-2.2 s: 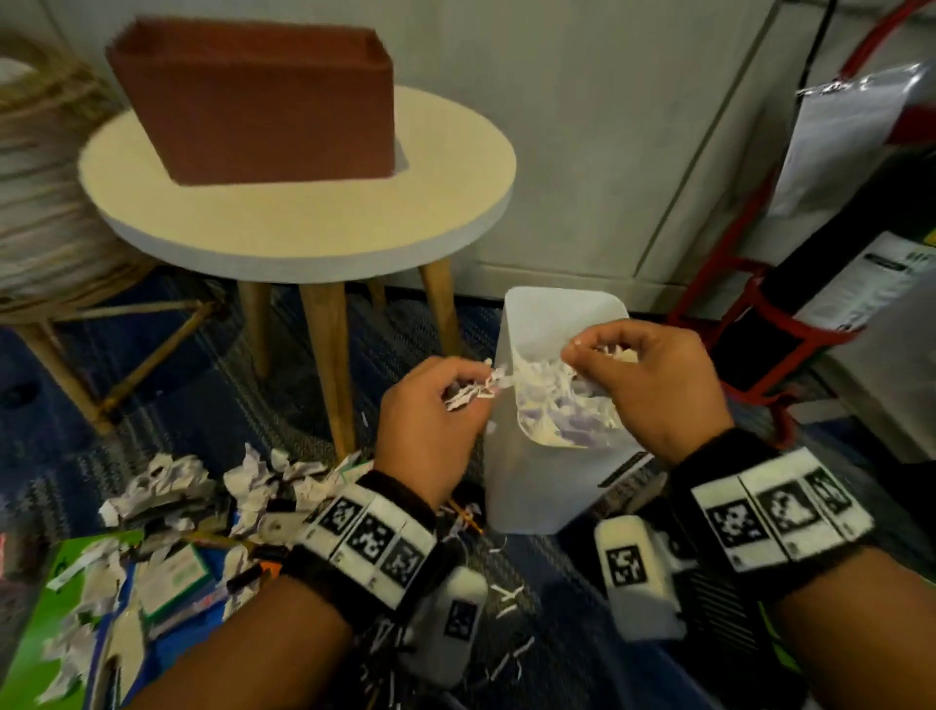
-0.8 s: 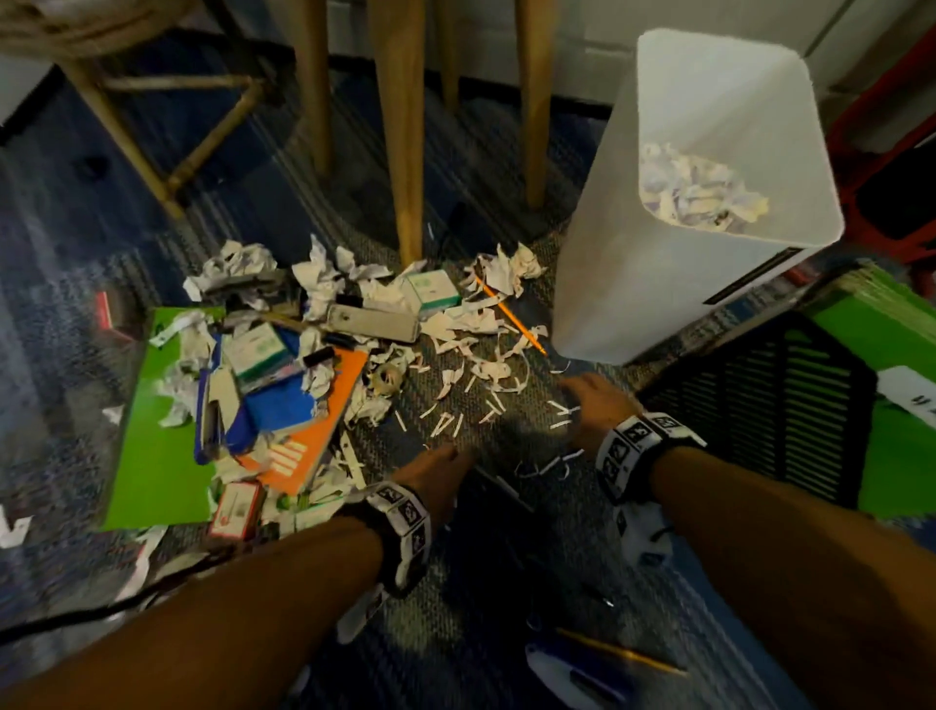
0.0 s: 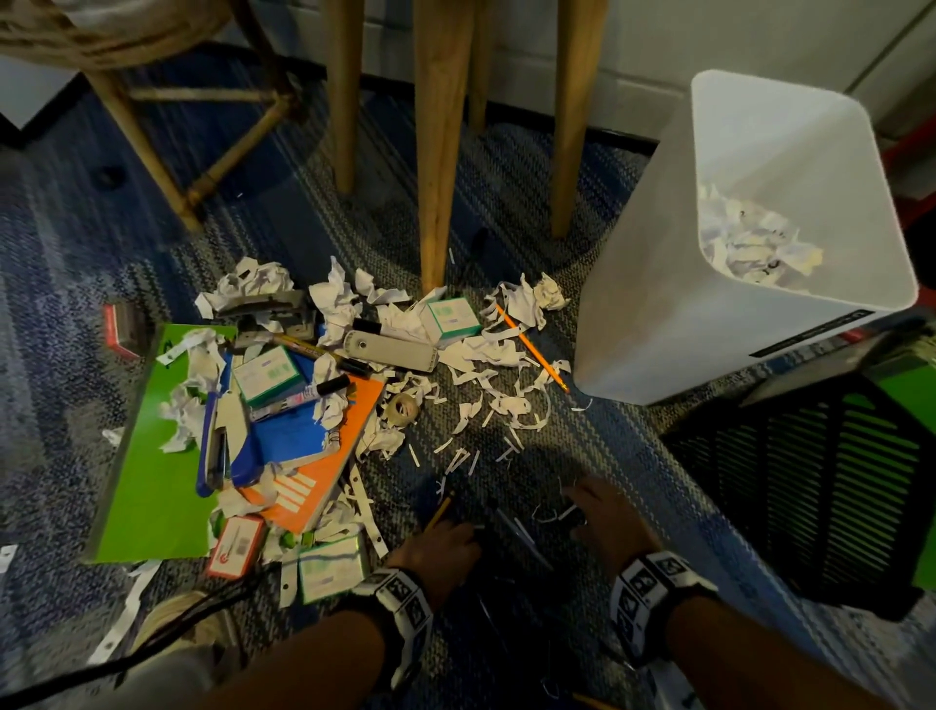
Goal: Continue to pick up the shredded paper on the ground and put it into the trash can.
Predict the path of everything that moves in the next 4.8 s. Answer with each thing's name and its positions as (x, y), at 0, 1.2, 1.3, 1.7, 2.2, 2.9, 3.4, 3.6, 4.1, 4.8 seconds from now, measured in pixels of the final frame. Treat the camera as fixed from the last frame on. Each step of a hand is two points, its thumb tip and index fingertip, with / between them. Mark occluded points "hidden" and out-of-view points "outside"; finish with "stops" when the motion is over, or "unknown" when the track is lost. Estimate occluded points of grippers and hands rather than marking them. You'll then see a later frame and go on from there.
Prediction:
handful of torn white paper scraps: (494, 392) (489, 371) (482, 372) (482, 372) (478, 411) (506, 445) (505, 459) (520, 480) (516, 489) (842, 156)
orange pencil: (532, 348) (532, 348) (532, 348) (532, 348) (532, 348) (520, 334) (513, 349) stops
left hand: (450, 563)/(467, 552) (442, 467)/(460, 444) (439, 470)/(455, 454) (472, 455)/(488, 391) (446, 455)/(456, 445) (473, 418)/(474, 408) (475, 417)/(495, 372) (495, 452)/(505, 403) (478, 451)/(478, 442) (789, 103)/(790, 105)
right hand: (574, 526)/(563, 479) (481, 443)/(499, 367) (480, 447)/(491, 379) (493, 431)/(501, 410) (486, 415)/(493, 396) (492, 442)/(520, 358) (498, 495)/(503, 435) (515, 515)/(527, 464) (538, 477)/(530, 461) (869, 170)/(898, 142)

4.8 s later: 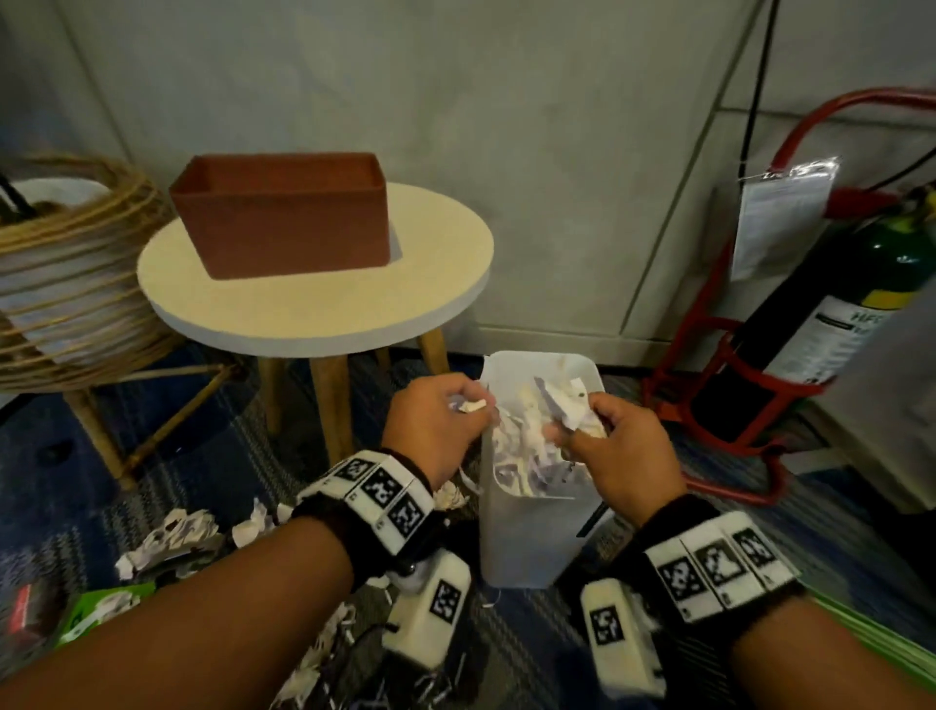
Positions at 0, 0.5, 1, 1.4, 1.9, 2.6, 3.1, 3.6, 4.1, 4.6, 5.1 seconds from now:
handful of torn white paper scraps: (548, 417) (519, 450) (519, 450) (519, 450) (519, 450) (519, 450) (519, 450) (519, 450) hidden hidden hidden
large crumpled white paper: (321, 547) (321, 547) (321, 547) (321, 547) (321, 547) (311, 536) (346, 544) (390, 554) (483, 450) (551, 443) (551, 443)
small green and white box: (362, 536) (362, 536) (362, 536) (362, 536) (362, 536) (362, 536) (375, 557) (390, 582) (393, 576) stops
left hand: (495, 405)/(494, 408) (553, 419)/(540, 383) (462, 473)/(486, 463) (312, 658)/(320, 651) (319, 685)/(335, 639) (324, 696)/(343, 666) outside (334, 649)/(353, 631) (412, 461)/(424, 469) (539, 379)/(536, 372) (452, 478)/(475, 469)
right hand: (546, 434)/(557, 417) (604, 466)/(603, 417) (555, 485)/(529, 487) (417, 680)/(417, 689) (382, 663)/(387, 609) (321, 577)/(297, 532) (358, 586)/(358, 557) (393, 557)/(381, 525) (501, 435)/(505, 427) (597, 469)/(583, 451) (519, 532)/(497, 545)

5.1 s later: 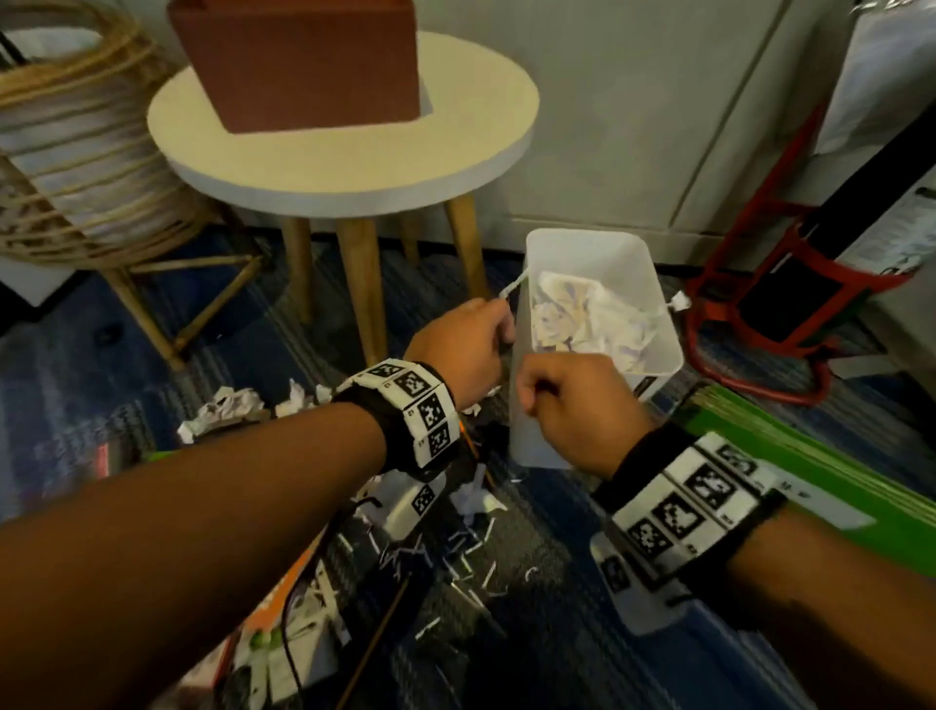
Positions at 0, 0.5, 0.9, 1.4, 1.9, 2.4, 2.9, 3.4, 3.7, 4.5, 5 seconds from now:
small torn white paper piece: (475, 499) (475, 499) (435, 514) (436, 516) (436, 516) (445, 519) (487, 564) (534, 614) (572, 654) stops
crumpled white paper ball: (468, 389) (468, 389) (468, 389) (468, 389) (466, 389) (457, 434) (476, 452) (500, 473) (520, 491) hidden hidden
left hand: (491, 346)/(516, 338) (404, 556)/(405, 530) (455, 599)/(451, 537) (465, 581)/(471, 576) (404, 608)/(399, 593) (441, 562)/(465, 515) (445, 577)/(447, 570) (448, 538)/(451, 535) (490, 412)/(493, 412) (592, 277)/(588, 237) (489, 477)/(483, 457)
right hand: (560, 396)/(539, 404) (468, 528)/(493, 489) (453, 528)/(462, 520) (476, 456)/(467, 439) (462, 402)/(467, 399) (462, 435)/(467, 436) (468, 579)/(480, 524) (494, 582)/(490, 569) (510, 505)/(509, 510) (664, 311)/(656, 289) (547, 596)/(541, 603)

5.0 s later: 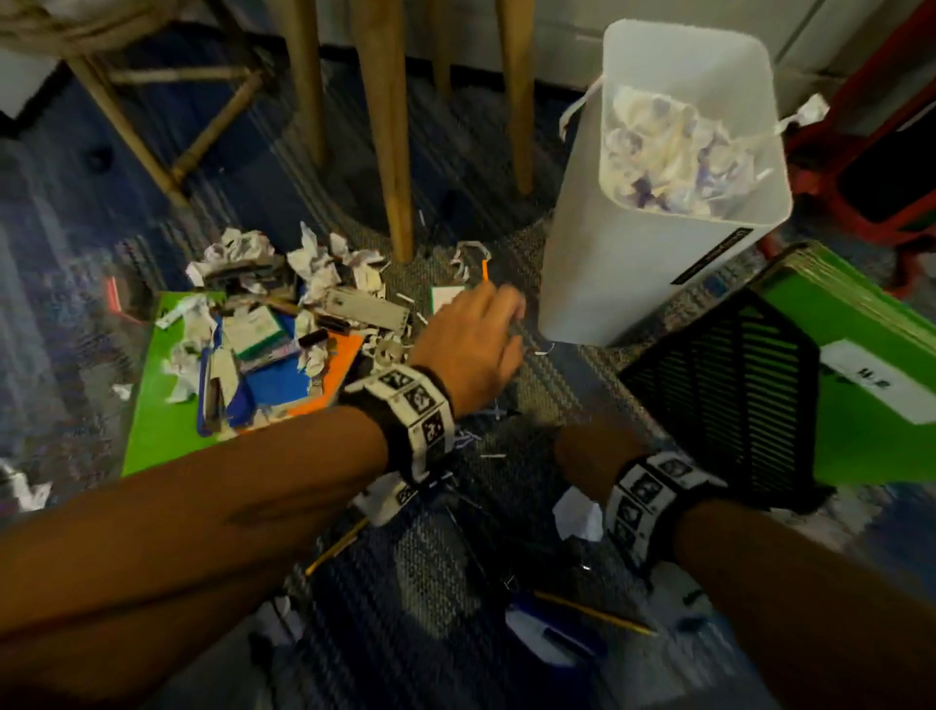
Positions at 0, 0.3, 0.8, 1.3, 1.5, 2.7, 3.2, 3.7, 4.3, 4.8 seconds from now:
small torn white paper piece: (578, 514) (567, 509) (531, 457) (503, 465) (500, 461) (525, 348) (798, 62) hidden hidden hidden
left hand: (523, 334)/(519, 313) (452, 443)/(450, 401) (439, 470)/(473, 435) (439, 453)/(447, 452) (439, 447)/(451, 441) (471, 373)/(477, 375) (629, 121)/(633, 111) (680, 128)/(692, 115) (624, 169)/(663, 166) (622, 68)/outside
right hand: (565, 459)/(558, 464) (553, 525)/(576, 500) (539, 466)/(526, 466) (503, 467)/(502, 470) (505, 466)/(499, 463) (502, 356)/(500, 363) (725, 65)/(727, 76) (715, 121)/(741, 72) (621, 186)/(628, 207) (668, 92)/(675, 89)

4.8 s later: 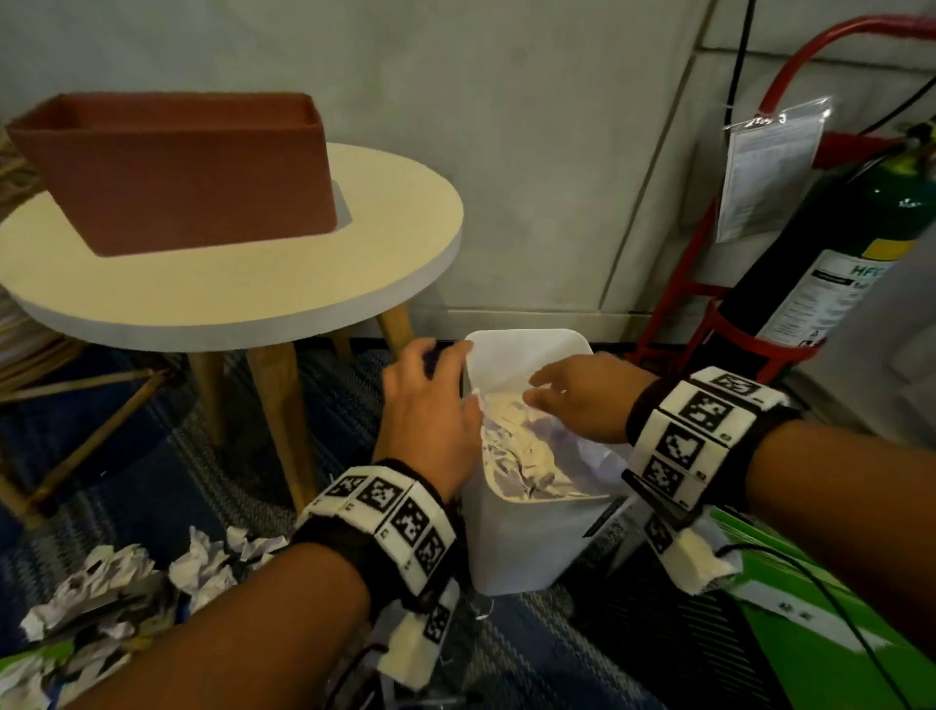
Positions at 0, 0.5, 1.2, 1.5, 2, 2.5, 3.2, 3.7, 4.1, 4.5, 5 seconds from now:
small clump of paper shreds: hidden hidden hidden hidden hidden hidden hidden outside (320, 653) outside outside
small tape roll: (295, 679) (295, 679) (295, 679) (295, 679) (295, 679) (295, 679) (295, 679) (329, 677) (446, 695) outside outside
left hand: (478, 391)/(473, 344) (506, 404)/(517, 406) (502, 430)/(560, 432) (402, 577)/(413, 576) outside outside outside outside/(284, 636) (321, 708)/(331, 659) outside/(334, 698) outside/(338, 676)
right hand: (521, 394)/(526, 380) (600, 420)/(587, 410) (570, 422)/(551, 413) (472, 610)/(486, 604) outside outside outside/(320, 676) (336, 689)/(344, 689) (455, 709)/(450, 706) (480, 649)/(486, 630) (507, 632)/(512, 640)

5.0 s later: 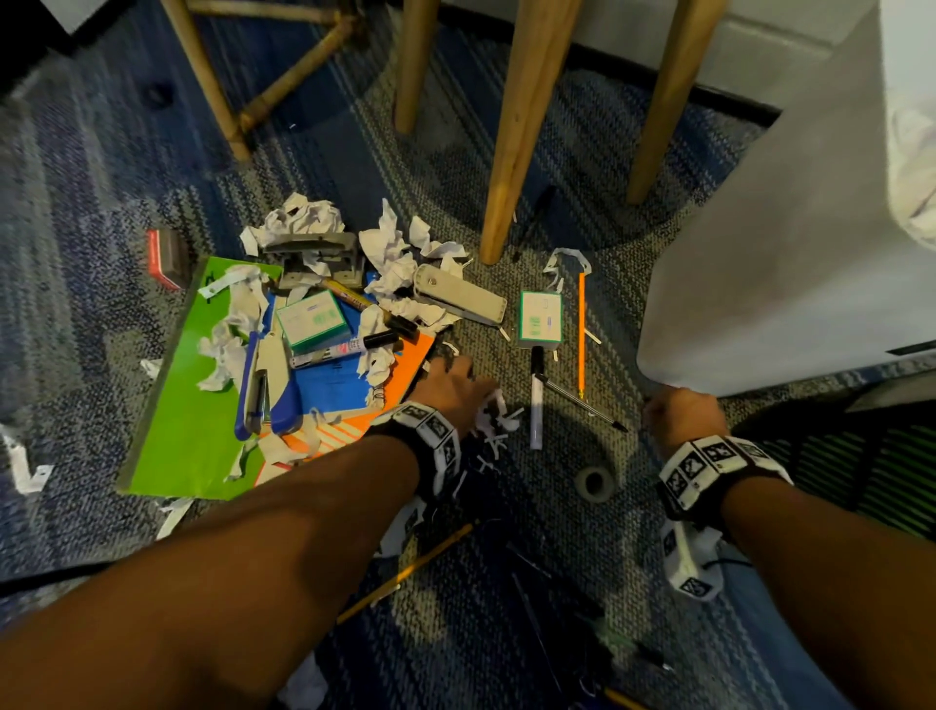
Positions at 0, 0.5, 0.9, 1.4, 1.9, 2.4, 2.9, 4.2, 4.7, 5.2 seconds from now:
small clump of paper shreds: (494, 422) (511, 482) (484, 473) (507, 490) (523, 506) (775, 270) outside hidden hidden hidden
left hand: (467, 425)/(493, 383) (488, 480)/(498, 449) (460, 436)/(455, 401) (506, 521)/(497, 461) (498, 491)/(500, 493) (689, 294)/(686, 299) outside (504, 455)/(506, 451) (487, 515)/(514, 463) (482, 507)/(479, 513)
right hand: (660, 416)/(660, 424) (515, 416)/(494, 390) (491, 407)/(498, 381) (512, 509)/(503, 463) (549, 512)/(548, 515) (766, 295)/(754, 307) outside (593, 471)/(595, 486) (547, 556)/(554, 506) (535, 532)/(532, 531)

